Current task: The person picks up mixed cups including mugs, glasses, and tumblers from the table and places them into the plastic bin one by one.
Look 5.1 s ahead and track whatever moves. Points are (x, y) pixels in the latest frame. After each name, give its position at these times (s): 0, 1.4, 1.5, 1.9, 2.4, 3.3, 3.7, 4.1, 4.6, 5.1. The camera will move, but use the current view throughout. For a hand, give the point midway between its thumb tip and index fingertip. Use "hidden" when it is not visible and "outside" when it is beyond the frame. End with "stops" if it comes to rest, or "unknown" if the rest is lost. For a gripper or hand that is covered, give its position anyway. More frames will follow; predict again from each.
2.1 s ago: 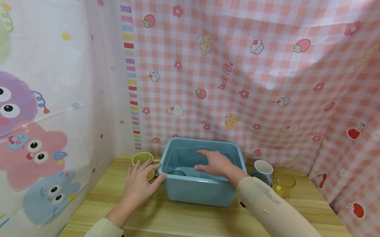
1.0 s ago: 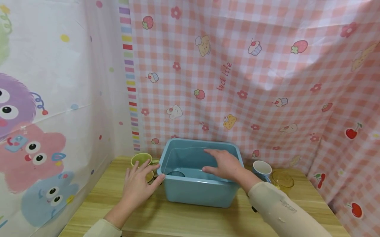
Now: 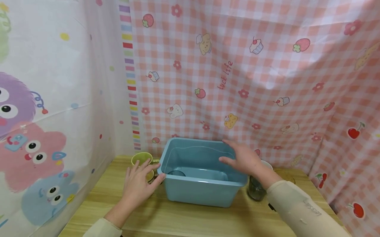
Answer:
right hand: (219, 148) (246, 146) (249, 148) (255, 153) (256, 161) (250, 172) stops

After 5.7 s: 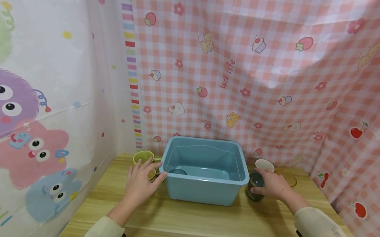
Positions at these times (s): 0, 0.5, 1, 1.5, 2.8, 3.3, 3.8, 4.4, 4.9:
dark gray translucent tumbler: (257, 186) (257, 187) (257, 188) (257, 186) (262, 175) (263, 167) (262, 159) (261, 150) (257, 142)
right hand: (249, 176) (250, 179) (250, 178) (251, 176) (256, 164) (256, 156) (255, 149) (255, 142) (251, 135)

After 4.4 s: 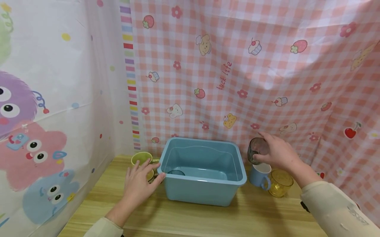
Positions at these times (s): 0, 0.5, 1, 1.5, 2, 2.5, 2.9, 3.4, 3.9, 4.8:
dark gray translucent tumbler: (258, 151) (254, 143) (246, 138) (231, 137) (220, 139) (212, 141) (206, 144) (200, 146) (194, 149) (184, 155)
right hand: (252, 142) (248, 136) (242, 131) (231, 128) (222, 130) (212, 132) (206, 135) (198, 136) (191, 140) (181, 147)

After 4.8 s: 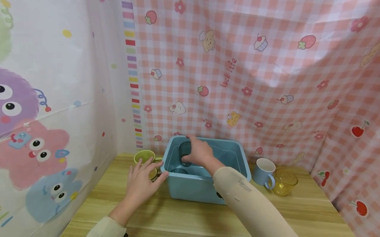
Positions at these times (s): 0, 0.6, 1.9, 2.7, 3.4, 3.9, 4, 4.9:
dark gray translucent tumbler: (187, 154) (182, 159) (185, 165) (182, 164) stops
right hand: (184, 145) (179, 150) (184, 156) (184, 158) (181, 163) (182, 154) (180, 153) (195, 148)

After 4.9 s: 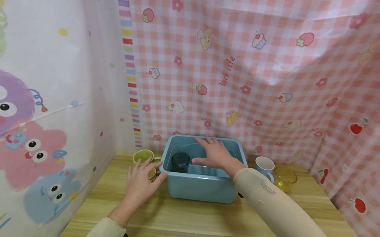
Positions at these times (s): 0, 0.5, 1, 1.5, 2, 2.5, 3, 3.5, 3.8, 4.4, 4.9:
right hand: (194, 147) (216, 141) (247, 139) (273, 145) (285, 158) (282, 165) (278, 167) (276, 167) (276, 167) (277, 167) (282, 165)

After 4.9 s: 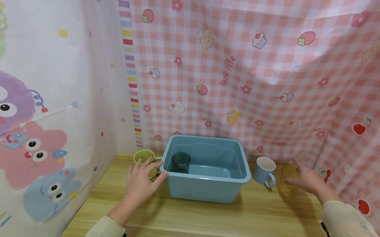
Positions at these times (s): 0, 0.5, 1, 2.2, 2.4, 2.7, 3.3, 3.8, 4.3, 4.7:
amber glass cup: (289, 180) (290, 179) (293, 176) (296, 164) (295, 161) (291, 158) (287, 153) (282, 151) (274, 148) (269, 146)
right hand: (283, 166) (286, 164) (289, 161) (299, 150) (298, 147) (298, 145) (294, 140) (289, 137) (283, 135) (277, 133)

